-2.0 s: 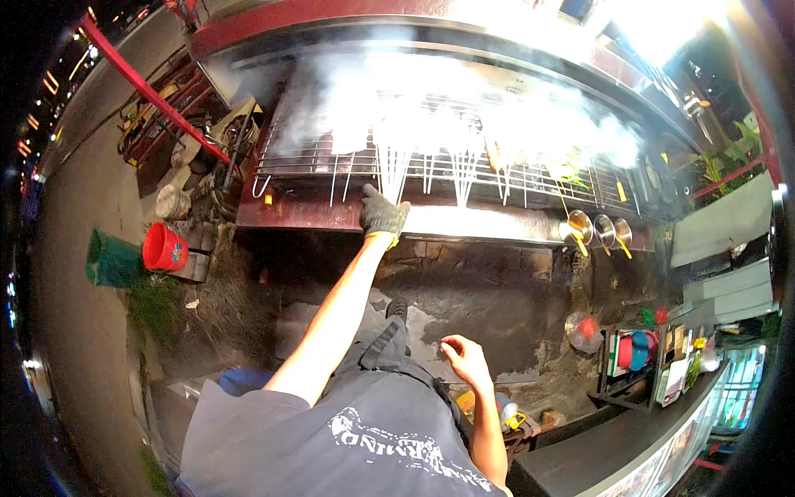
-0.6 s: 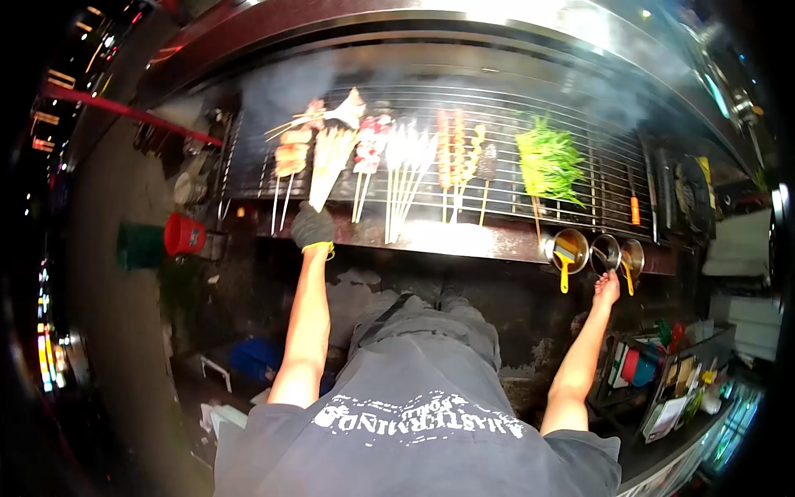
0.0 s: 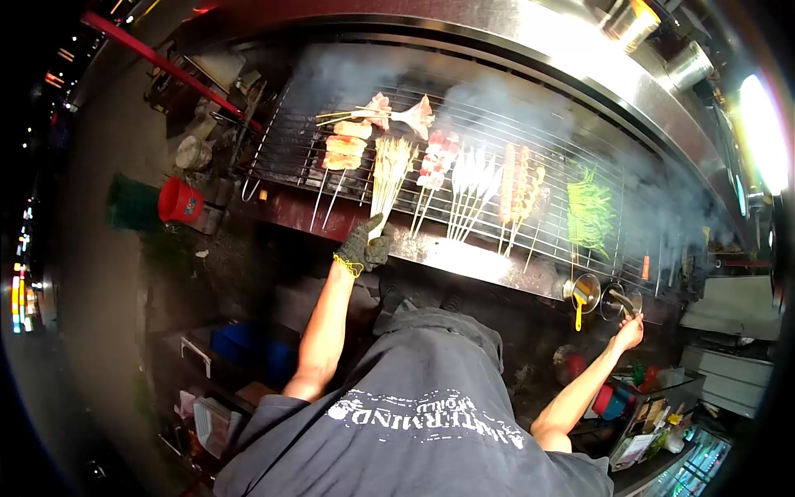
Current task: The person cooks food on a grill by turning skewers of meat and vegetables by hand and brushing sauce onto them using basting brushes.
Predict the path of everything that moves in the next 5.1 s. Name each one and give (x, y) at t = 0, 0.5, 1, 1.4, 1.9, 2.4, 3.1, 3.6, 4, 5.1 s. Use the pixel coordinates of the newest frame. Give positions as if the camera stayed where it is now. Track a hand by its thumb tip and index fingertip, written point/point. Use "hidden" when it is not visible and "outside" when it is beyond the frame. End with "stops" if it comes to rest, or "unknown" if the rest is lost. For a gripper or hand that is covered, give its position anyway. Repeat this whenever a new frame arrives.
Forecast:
bunch of thin bamboo skewers: (390, 174) (387, 170) (387, 166) (397, 154) (391, 170) stops
dark basting brush with wooden handle: (624, 306) (417, 149) (314, 160) (346, 155) (405, 142) (462, 130) (506, 188) (476, 167) (445, 144) (631, 299)
left hand: (377, 220)/(388, 230) (371, 217)/(379, 224) (379, 231)/(384, 227) (389, 246)/(392, 238) (375, 257)/(390, 254) (426, 226)/(425, 233) (423, 219)/(425, 226) (427, 227)/(429, 237) (422, 228)/(420, 238) (428, 229)/(430, 229)
right hand: (641, 313)/(634, 312) (477, 186)/(474, 170) (390, 214)/(382, 189) (389, 202)/(382, 180) (461, 163)/(455, 166) (501, 138)/(497, 135) (549, 211)/(540, 207) (503, 166)/(495, 167) (486, 156)/(478, 157) (632, 317)/(629, 309)

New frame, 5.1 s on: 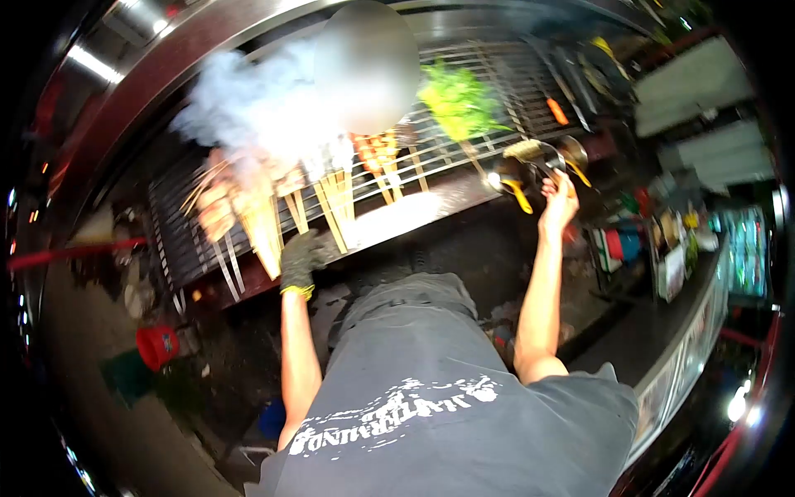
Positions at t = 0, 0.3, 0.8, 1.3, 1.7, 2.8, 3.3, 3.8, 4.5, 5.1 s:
dark basting brush with wooden handle: (540, 162) (556, 176) (559, 170) (318, 141) (298, 133) (341, 151) (326, 129) (327, 170) (471, 140) (559, 171)
left hand: (316, 237)/(321, 235) (320, 237)/(325, 238) (311, 241)/(322, 237) (308, 240)/(314, 239) (304, 241)/(312, 244) (335, 235)/(357, 232) (353, 244)/(359, 235) (345, 224)/(341, 230) (351, 217)/(338, 227) (341, 211)/(327, 216)
right hand: (564, 175)/(557, 169) (571, 182)/(567, 180) (576, 171)/(572, 174) (362, 124)/(354, 124) (304, 112)/(299, 118) (385, 147)/(371, 148) (345, 143)/(337, 133) (358, 204)/(339, 194) (505, 153)/(497, 144) (573, 180)/(570, 178)

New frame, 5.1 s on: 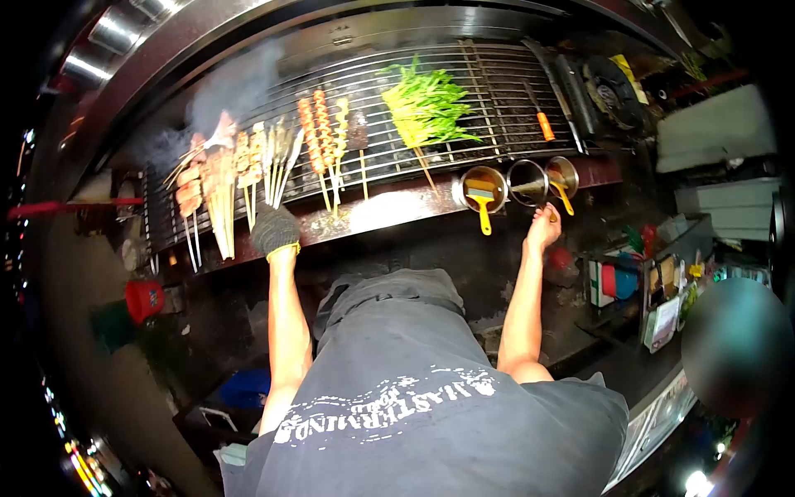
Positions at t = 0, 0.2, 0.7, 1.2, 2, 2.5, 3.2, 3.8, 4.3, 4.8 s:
dark basting brush with wooden handle: (535, 193) (529, 193) (529, 195) (539, 181) (257, 146) (264, 157) (261, 170) (317, 93) (352, 156) (545, 179)
left hand: (278, 207)/(268, 209) (266, 204)/(258, 210) (254, 203)/(243, 208) (281, 210)/(284, 221) (291, 228)/(288, 228) (295, 232)/(297, 228) (285, 229)/(298, 231) (334, 203)/(340, 200) (339, 198)/(335, 205) (317, 183)/(313, 188)
right hand: (549, 205)/(547, 202) (541, 200)/(539, 200) (546, 202)/(543, 199) (563, 191)/(560, 188) (281, 171)/(265, 162) (282, 189)/(270, 180) (282, 165)/(284, 159) (356, 84)/(349, 87) (385, 147)/(381, 148) (567, 192)/(563, 188)

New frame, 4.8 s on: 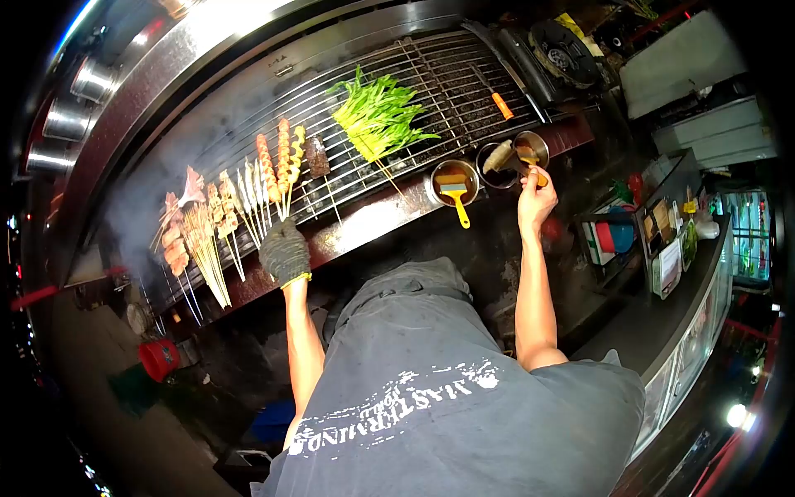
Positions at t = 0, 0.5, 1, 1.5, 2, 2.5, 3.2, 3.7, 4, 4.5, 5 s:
dark basting brush with wooden handle: (509, 162) (501, 168) (449, 125) (243, 138) (246, 133) (246, 119) (251, 110) (271, 219) (267, 186) (235, 154) (229, 159)
left hand: (288, 220)/(286, 225) (307, 224)/(308, 228) (309, 232)/(317, 238) (314, 240)/(314, 241) (304, 229)/(305, 235) (307, 237)/(315, 237) (307, 230)/(314, 235) (316, 235)/(313, 233) (326, 242)/(323, 236) (308, 233)/(314, 244) (313, 237)/(314, 237)
right hand: (535, 169)/(530, 166) (525, 171)/(522, 173) (490, 133)/(489, 127) (263, 135)/(258, 129) (251, 127)/(252, 122) (263, 106)/(263, 102) (273, 105)/(271, 99) (308, 242)/(284, 236) (296, 204)/(278, 199) (245, 144)/(246, 138) (242, 153)/(239, 148)

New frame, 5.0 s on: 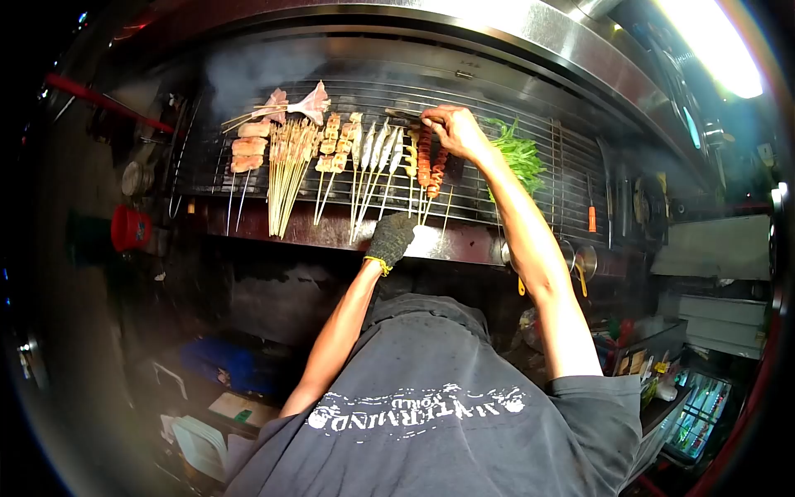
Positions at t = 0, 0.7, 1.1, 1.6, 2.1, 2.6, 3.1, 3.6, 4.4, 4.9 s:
skewered green chives: (515, 162) (515, 162) (515, 162) (515, 162) (515, 162) (515, 162) (515, 162) (522, 170) (498, 179) (501, 186)
dark basting brush with wooden handle: (409, 116) (447, 176) (497, 180) (481, 160) (546, 223) (587, 271) (562, 279) stops
yellow basting brush: (522, 268) (522, 268) (522, 268) (522, 268) (522, 268) (522, 268) (522, 268) (543, 263) (568, 202) (516, 155)
left hand: (412, 230)/(410, 230) (425, 225)/(426, 229) (422, 227)/(427, 229) (433, 243)/(434, 243) (459, 217)/(457, 228) (446, 218)/(448, 224) (508, 227)/(510, 233) (520, 211)/(520, 216) (475, 225)/(470, 219) (483, 228)/(477, 224)
right hand: (427, 121)/(424, 115) (456, 220)/(451, 200) (527, 193)/(520, 189) (517, 165)/(508, 163) (576, 243)/(570, 237) (598, 289)/(594, 286) (536, 281)/(526, 285) (556, 267)/(555, 266) (581, 223)/(583, 215) (529, 153)/(522, 149)

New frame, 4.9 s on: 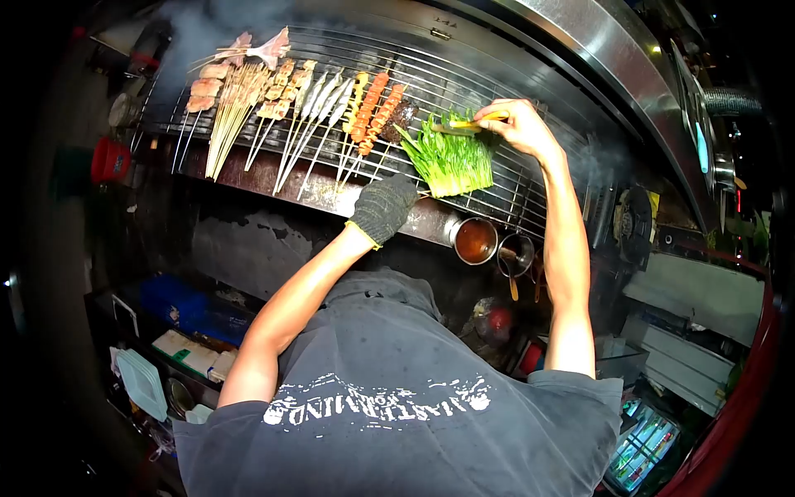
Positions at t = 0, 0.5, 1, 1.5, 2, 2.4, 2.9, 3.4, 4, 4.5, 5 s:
skewered green chives: (451, 158) (431, 116) (443, 155) (448, 158) (480, 136) (486, 127) (451, 143) (450, 142) (478, 80) (441, 132) (441, 129)
yellow basting brush: (470, 124) (535, 119) (469, 167) (480, 105) (581, 179) (563, 183) (515, 130) (472, 155) (558, 208) (490, 141) (466, 175)
left hand: (414, 200)/(409, 194) (406, 153)/(401, 150) (413, 211)/(419, 200) (413, 213)/(422, 202) (493, 204)/(485, 201) (473, 194)/(474, 187) (431, 206)/(429, 209) (427, 203)/(425, 207) (455, 124)/(436, 122) (421, 188)/(412, 183) (398, 200)/(397, 188)
right hand: (483, 124)/(477, 117) (566, 124)/(559, 118) (472, 146)/(470, 144) (489, 86)/(488, 86) (606, 202)/(604, 195) (592, 199)/(585, 194) (548, 129)/(539, 129) (505, 146)/(498, 145) (588, 217)/(581, 214) (489, 169)/(490, 157) (480, 210)/(479, 199)

